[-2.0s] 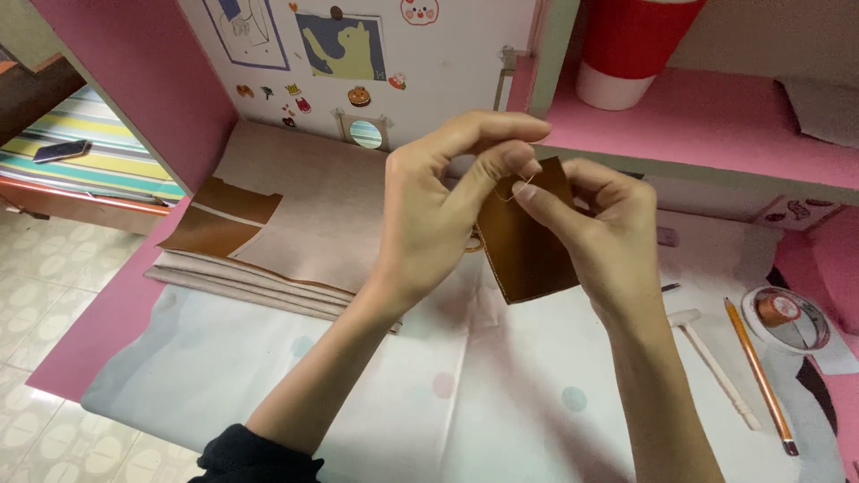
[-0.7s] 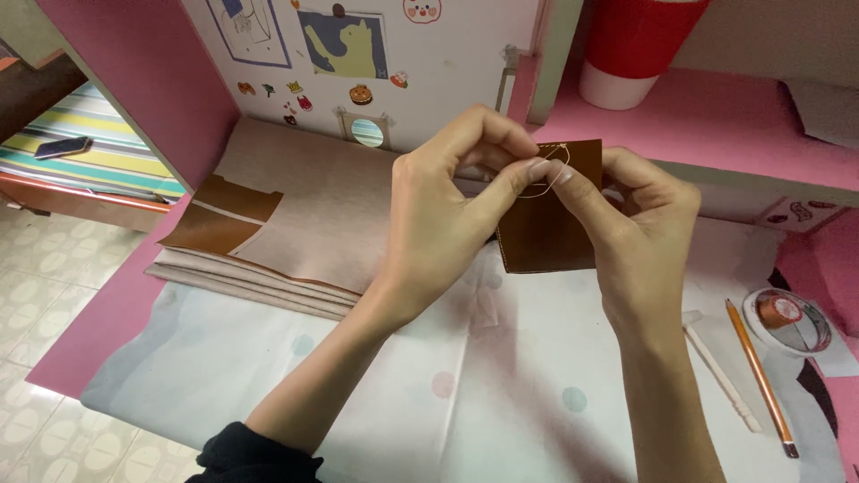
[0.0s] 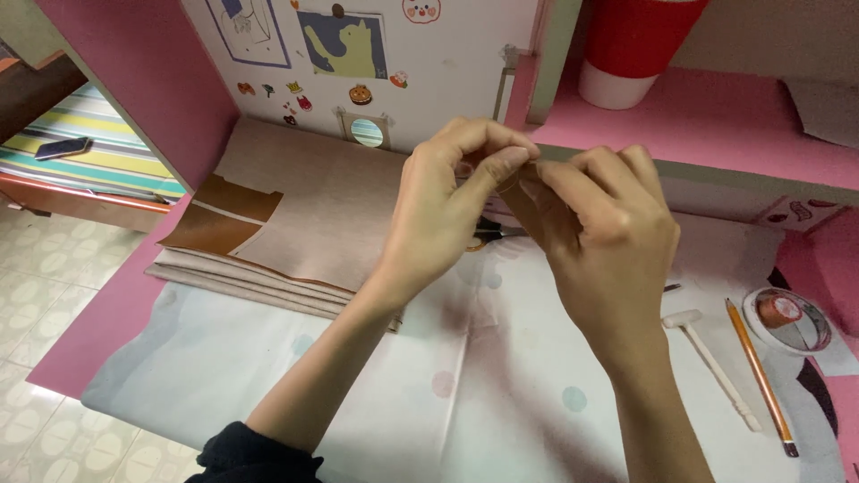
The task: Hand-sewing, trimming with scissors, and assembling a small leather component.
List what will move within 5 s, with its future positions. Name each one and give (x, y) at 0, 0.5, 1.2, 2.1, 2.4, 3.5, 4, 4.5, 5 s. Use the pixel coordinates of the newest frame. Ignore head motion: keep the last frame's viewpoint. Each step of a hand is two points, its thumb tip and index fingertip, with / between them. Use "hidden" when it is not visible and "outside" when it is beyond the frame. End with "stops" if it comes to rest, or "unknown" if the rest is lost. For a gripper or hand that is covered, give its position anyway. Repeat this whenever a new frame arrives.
small brown stitched leather piece: (534, 205) (529, 203) (528, 230) (529, 239) (530, 235) (582, 284) (579, 255) (546, 254) (538, 253)
sewing needle with thread: (533, 158) (524, 150) (513, 139) (508, 137) (503, 131) hidden (519, 157) (475, 143) (453, 124)
left hand: (517, 151)/(535, 158) (528, 166)/(530, 170) (502, 123)/(508, 139) (490, 112)/(493, 124) (479, 111)/(483, 124) (531, 155)/(545, 170) (481, 113)/(482, 126) (454, 101)/(458, 116) (438, 94)/(443, 112)
right hand: (513, 174)/(529, 175) (532, 165)/(541, 175) (545, 162)/(548, 153) (537, 173)/(538, 161) (542, 167)/(551, 167) (542, 185)/(556, 206) (603, 142)/(547, 229) (541, 179)/(560, 219) (531, 174)/(548, 216)

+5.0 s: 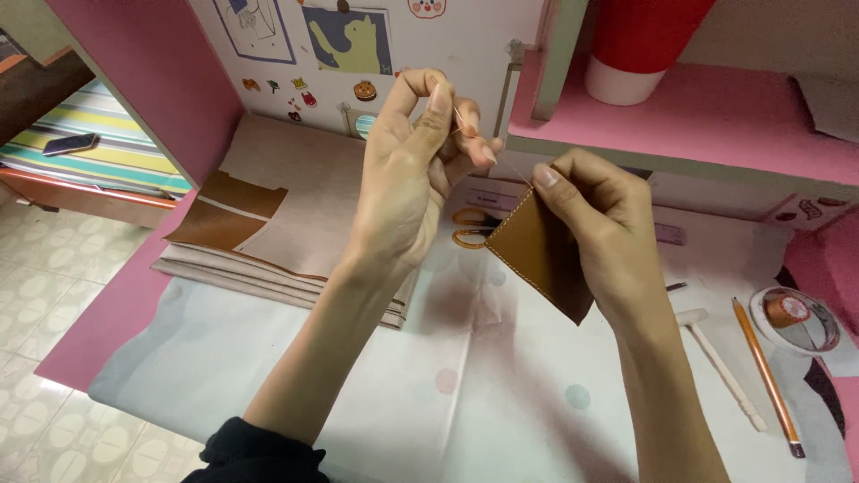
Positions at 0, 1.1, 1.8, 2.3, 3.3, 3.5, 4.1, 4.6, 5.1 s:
small brown stitched leather piece: (544, 248) (516, 246) (519, 277) (557, 377) (567, 380) stops
sewing needle with thread: (459, 118) (449, 115) (501, 150) (573, 271) (594, 302) (598, 304) (613, 304) (637, 292) (640, 292)
orange-handled scissors: (483, 228) (483, 228) (483, 228) (483, 228) (483, 228) (483, 228) (511, 232) (530, 297) (533, 348)
left hand: (444, 88)/(449, 106) (428, 82)/(433, 99) (495, 117)/(491, 132) (576, 245)/(580, 248) (600, 291)/(601, 290) (603, 298)/(606, 297) (486, 243)/(472, 219) (487, 314)/(470, 296) (482, 358)/(473, 328)
right hand: (537, 169)/(554, 212) (526, 184)/(510, 187) (535, 216)/(513, 217) (560, 327)/(559, 325) (579, 324)/(576, 316) (601, 315)/(584, 315) (621, 298)/(603, 299) (625, 299)/(609, 302) (627, 299)/(611, 298)

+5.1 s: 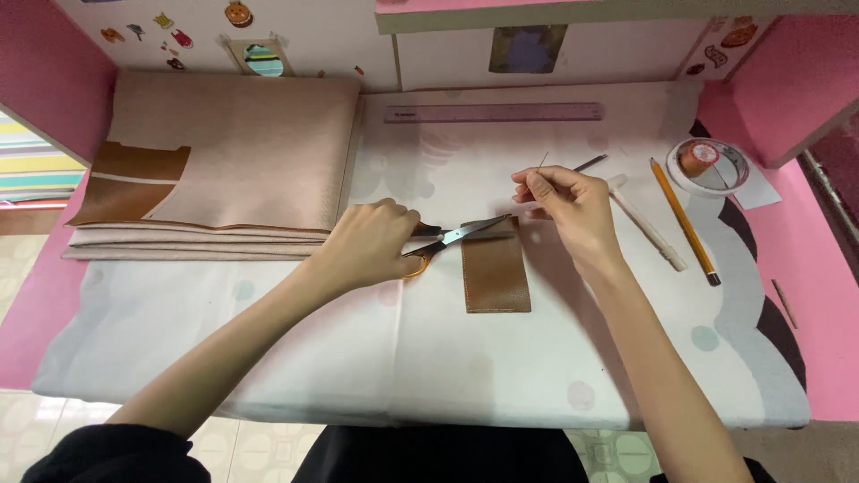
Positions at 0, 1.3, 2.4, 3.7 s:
sewing needle with thread: (541, 164) (529, 182) (534, 175) outside
orange-handled scissors: (443, 239) (430, 229) (392, 197) (392, 197)
left hand: (410, 266)/(399, 242) (403, 250)/(397, 247) (524, 182)/(528, 171) (488, 203)/(498, 208)
right hand: (529, 173)/(516, 177) (535, 170)/(520, 177) (527, 190)/(513, 201) outside

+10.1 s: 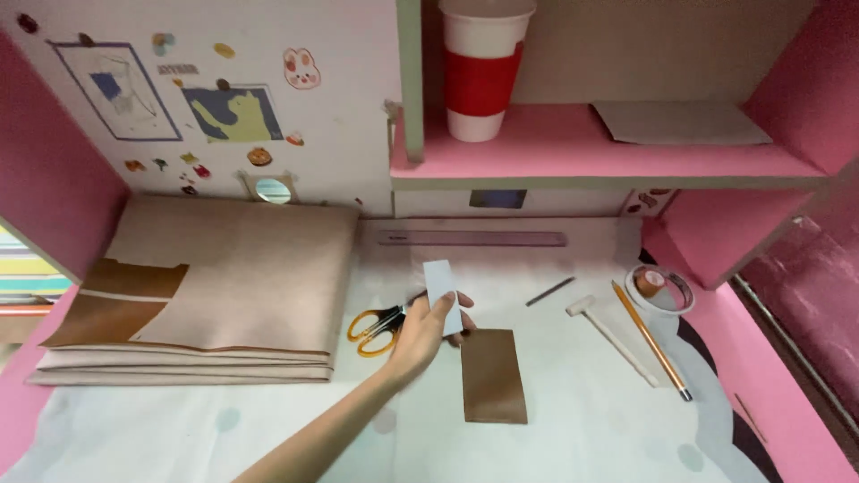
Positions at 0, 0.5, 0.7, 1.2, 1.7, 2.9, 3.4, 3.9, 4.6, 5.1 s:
small brown stitched leather piece: (493, 376) (493, 376) (493, 376) (492, 376) (474, 346) (464, 353) (461, 384) (467, 362) (476, 365) (485, 366)
small white-backed sandpaper sheet: (442, 295) (443, 296) (442, 292) (423, 308) (418, 322) (418, 315) (448, 325) (432, 325) (449, 317) (446, 327)
left hand: (452, 297)/(474, 308) (451, 299)/(473, 312) (449, 294)/(469, 313) (440, 329)/(444, 326) (454, 339)/(452, 325) (417, 311)/(430, 293) (433, 317)/(468, 314) (434, 299)/(445, 294) (448, 331)/(446, 292) (449, 334)/(454, 314)

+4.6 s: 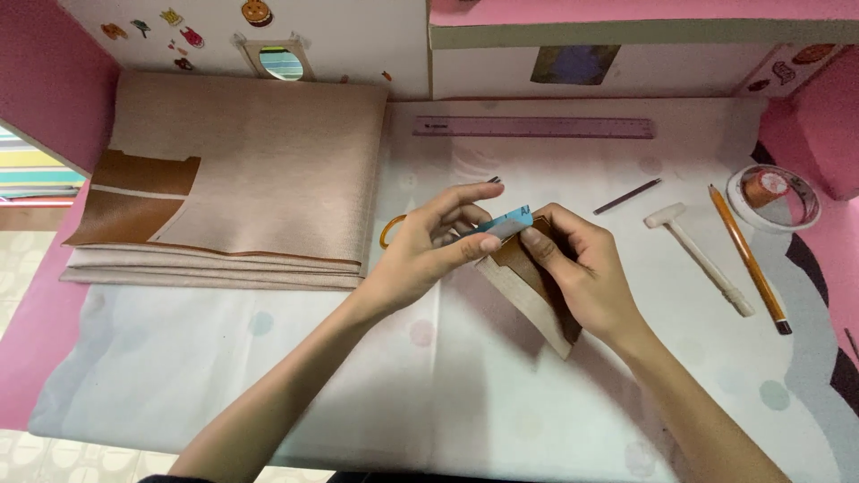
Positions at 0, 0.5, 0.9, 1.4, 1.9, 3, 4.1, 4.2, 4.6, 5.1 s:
small brown stitched leather piece: (534, 284) (545, 285) (545, 287) (550, 277) (553, 274) (542, 267) (544, 288) (545, 282) (538, 297) (551, 287)
small white-backed sandpaper sheet: (503, 225) (499, 238) (499, 238) (497, 243) (496, 252) (500, 261) (494, 242) (493, 246) (489, 237) (492, 245)
left hand: (504, 244)/(500, 192) (504, 248)/(510, 222) (505, 243)/(508, 225) (502, 246)/(507, 230) (504, 256)/(510, 238) (504, 268)/(511, 251) (501, 248)/(504, 233) (500, 251)/(505, 240) (494, 242)/(499, 231) (501, 251)/(506, 240)
right hand: (525, 224)/(517, 245) (540, 221)/(528, 261) (533, 226)/(525, 266) (544, 218)/(532, 257) (549, 214)/(541, 258) (542, 224)/(529, 258) (527, 231)/(532, 274) (532, 225)/(532, 267) (521, 244)/(528, 285) (529, 232)/(543, 275)

